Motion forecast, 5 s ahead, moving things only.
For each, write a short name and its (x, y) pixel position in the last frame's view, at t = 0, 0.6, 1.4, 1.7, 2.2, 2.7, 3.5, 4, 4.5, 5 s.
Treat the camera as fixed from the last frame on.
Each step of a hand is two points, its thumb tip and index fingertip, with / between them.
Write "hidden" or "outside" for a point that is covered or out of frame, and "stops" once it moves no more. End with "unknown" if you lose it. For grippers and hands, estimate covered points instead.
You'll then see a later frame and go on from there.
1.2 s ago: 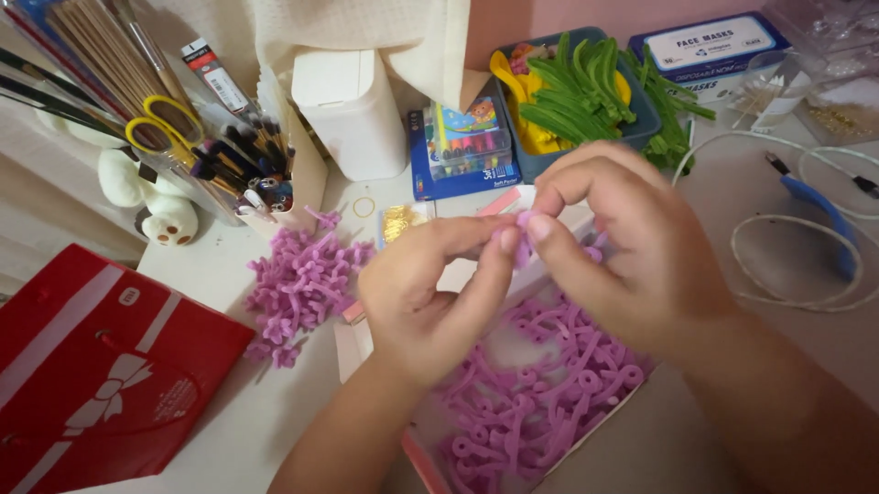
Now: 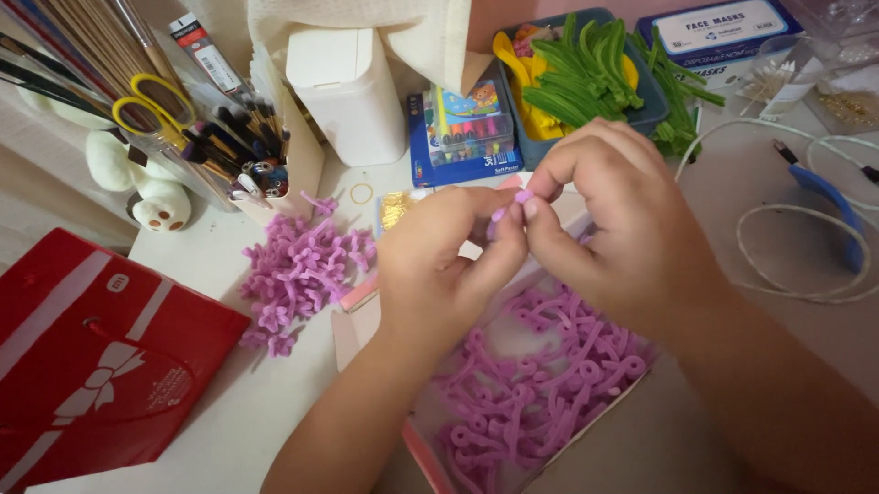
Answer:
purple pipe-cleaner flower: (514, 206) (494, 194) (498, 186) (509, 175) (509, 194) (502, 185) (258, 112) (380, 275) (380, 275) (386, 252)
left hand: (515, 214)/(523, 205) (501, 199)/(503, 194) (478, 188)/(486, 166) (503, 195)/(509, 187) (513, 210)/(512, 206) (494, 203)/(480, 211) (290, 152)/(303, 146) (270, 221)/(279, 207) (369, 243)/(395, 215) (381, 282)/(400, 257)
right hand: (531, 201)/(544, 197) (522, 203)/(526, 205) (518, 211)/(529, 199) (529, 205)/(537, 206) (526, 201)/(541, 199) (517, 219)/(518, 212) (492, 251)/(484, 256) (501, 308)/(492, 300) (541, 361)/(532, 352) (495, 400)/(460, 358)

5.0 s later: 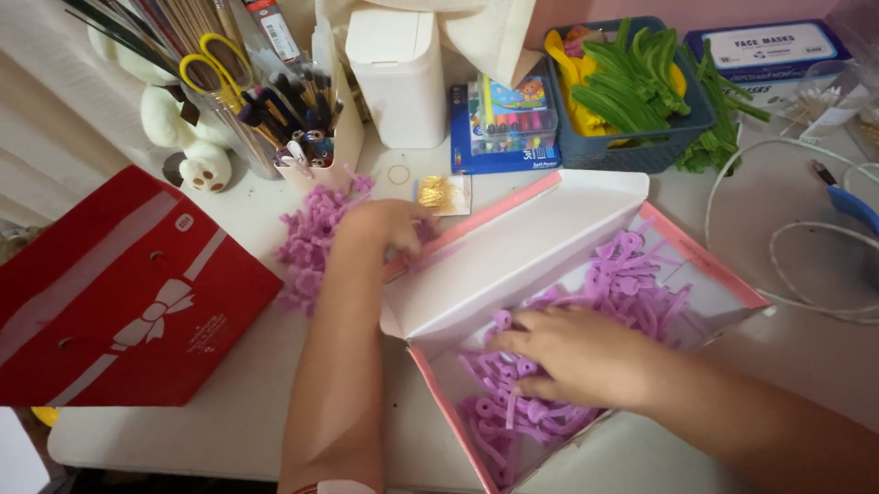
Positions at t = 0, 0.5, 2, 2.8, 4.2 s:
bunch of purple pipe-cleaner flowers: (319, 240) (350, 239) (347, 228) stops
left hand: (411, 263)/(430, 241) (380, 223)/(378, 183) (346, 196)/(332, 169) (295, 204)/(256, 193) (309, 305)/(307, 294)
right hand: (515, 385)/(482, 343) (516, 385)/(494, 344) (517, 385)/(501, 339) stops

